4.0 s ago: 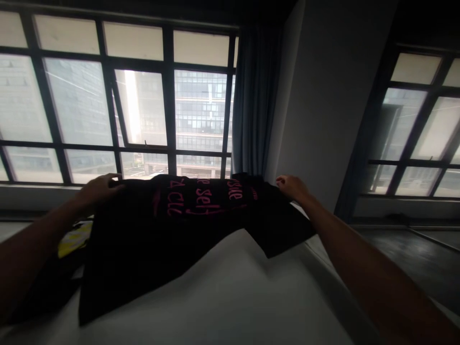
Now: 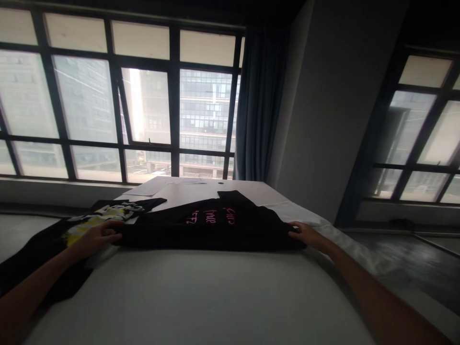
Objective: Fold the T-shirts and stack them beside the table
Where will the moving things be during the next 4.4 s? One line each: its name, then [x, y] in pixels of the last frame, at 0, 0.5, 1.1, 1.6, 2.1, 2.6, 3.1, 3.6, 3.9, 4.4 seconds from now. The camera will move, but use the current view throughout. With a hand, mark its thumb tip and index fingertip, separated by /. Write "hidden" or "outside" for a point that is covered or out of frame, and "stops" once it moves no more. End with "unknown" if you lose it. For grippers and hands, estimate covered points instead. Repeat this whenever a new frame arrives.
black T-shirt with pink lettering: [210, 226] [210, 233] [206, 248] [205, 248] [211, 246] [206, 245] [201, 246] [195, 245] [196, 243] [201, 254]
left hand: [122, 233]/[125, 224] [129, 249]/[132, 238] [127, 253]/[131, 240] [121, 253]/[126, 241] [180, 233]/[171, 231] [152, 205]/[158, 202] [145, 217]/[150, 217] [145, 216]/[149, 218] [147, 210]/[149, 211] [136, 221]/[141, 220]
right hand: [285, 234]/[284, 226] [288, 247]/[293, 243] [275, 236]/[276, 227] [279, 234]/[276, 233] [272, 232]/[273, 233] [271, 234]/[273, 237] [241, 202]/[244, 205] [233, 204]/[230, 197] [240, 200]/[237, 198] [273, 242]/[266, 228]

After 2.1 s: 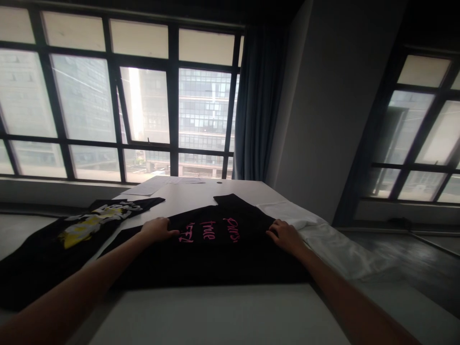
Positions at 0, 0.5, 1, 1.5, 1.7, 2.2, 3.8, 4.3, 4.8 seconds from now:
black T-shirt with pink lettering: [207, 245] [202, 244] [198, 246] [192, 245] [193, 243] [197, 254] [200, 254] stops
left hand: [176, 233]/[168, 231] [148, 205]/[155, 202] [142, 217]/[146, 217] [142, 216]/[145, 218] [143, 210]/[146, 211] [132, 221]/[138, 220] [135, 237]/[136, 237] stops
right hand: [268, 232]/[269, 232] [267, 234]/[269, 236] [238, 202]/[241, 205] [231, 204]/[228, 197] [237, 200]/[234, 197] [269, 242]/[262, 227] [276, 244]/[274, 248] [275, 231]/[278, 234] [273, 240]/[268, 233]

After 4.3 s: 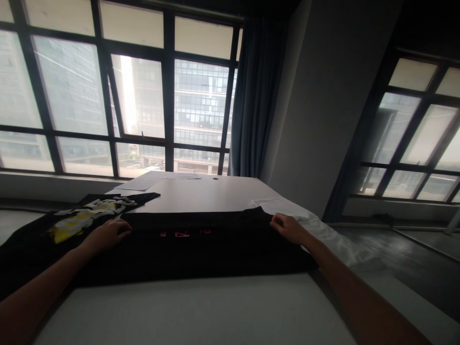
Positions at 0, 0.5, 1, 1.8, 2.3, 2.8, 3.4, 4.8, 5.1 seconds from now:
black T-shirt with pink lettering: [198, 247] [198, 246] [197, 246] [194, 246] [194, 247] [197, 246] [178, 227] [216, 260] [218, 259]
left hand: [129, 231]/[131, 231] [129, 231]/[132, 231] [129, 231]/[131, 231] [130, 231]/[132, 231] [128, 229]/[128, 231] [125, 228]/[124, 225] [133, 232]/[125, 239] [168, 283]/[176, 281] [176, 272]/[177, 272]
right hand: [270, 225]/[272, 228] [268, 234]/[262, 227] [268, 227]/[264, 218] [255, 206]/[259, 203] [259, 214]/[264, 212] [260, 215]/[262, 213] [215, 182]/[218, 177] [267, 278]/[243, 259] [264, 273]/[253, 275]

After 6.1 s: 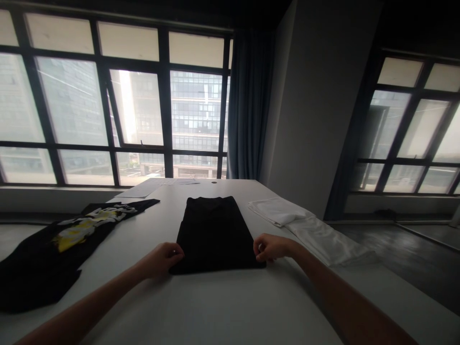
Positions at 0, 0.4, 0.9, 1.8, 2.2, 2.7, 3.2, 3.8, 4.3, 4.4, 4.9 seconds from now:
black T-shirt with pink lettering: [215, 236] [217, 252] [217, 251] [217, 250] [210, 227] [206, 239] [209, 234] [205, 240] [206, 238] [206, 240] [235, 216]
left hand: [185, 257]/[182, 261] [203, 263]/[205, 255] [196, 256]/[193, 239] [181, 264]/[188, 263] [171, 222]/[176, 224] [174, 249]/[176, 241] [209, 241]/[206, 231] [194, 224]/[187, 218] [162, 236]/[165, 230] stops
right hand: [257, 264]/[259, 258] [239, 245]/[239, 235] [238, 241]/[237, 229] [253, 251]/[247, 250] [243, 220]/[241, 218] [240, 235]/[236, 226] [206, 237]/[207, 225] [217, 221]/[225, 215] [229, 232]/[237, 231] [229, 229]/[235, 229] [254, 196]/[255, 191]

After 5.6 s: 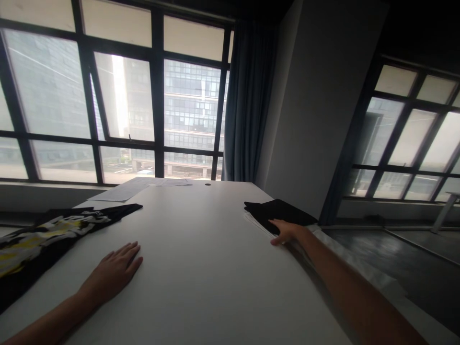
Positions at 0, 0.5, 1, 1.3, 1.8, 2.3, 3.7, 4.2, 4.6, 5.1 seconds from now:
black T-shirt with yellow and white print: [32, 247] [32, 247] [62, 238] [152, 241] [181, 231] [220, 234] [221, 247] [163, 244] [163, 245] [181, 287]
left hand: [139, 259]/[141, 247] [135, 255]/[137, 246] [63, 253]/[63, 254] [135, 265]/[144, 260] [107, 234]/[119, 230] [116, 249]/[131, 234] [178, 264]/[183, 260] unknown
right hand: [273, 243]/[270, 221] [260, 225]/[260, 218] [250, 249]/[245, 250] [243, 250]/[238, 243] [251, 222]/[247, 220] [270, 231]/[275, 216] [243, 243]/[249, 241] [261, 232]/[266, 234] [265, 288]/[245, 281] [236, 255]/[236, 238]

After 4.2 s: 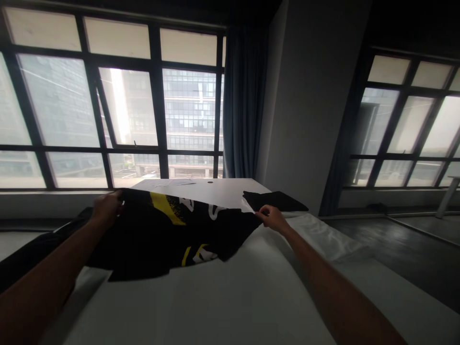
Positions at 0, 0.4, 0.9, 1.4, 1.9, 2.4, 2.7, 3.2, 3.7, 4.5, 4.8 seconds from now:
black T-shirt with yellow and white print: [176, 230] [176, 232] [195, 260] [198, 255] [189, 245] [190, 249] [185, 248] [195, 277] [188, 272] [201, 268] [197, 265]
right hand: [254, 213]/[259, 215] [252, 241]/[240, 243] [234, 229]/[234, 219] [242, 234]/[240, 232] [260, 232]/[262, 234] [248, 234]/[245, 231] [254, 238]/[254, 236] [248, 238]/[247, 233] [245, 226]/[241, 225] [259, 233]/[251, 224] [259, 233]/[251, 230]

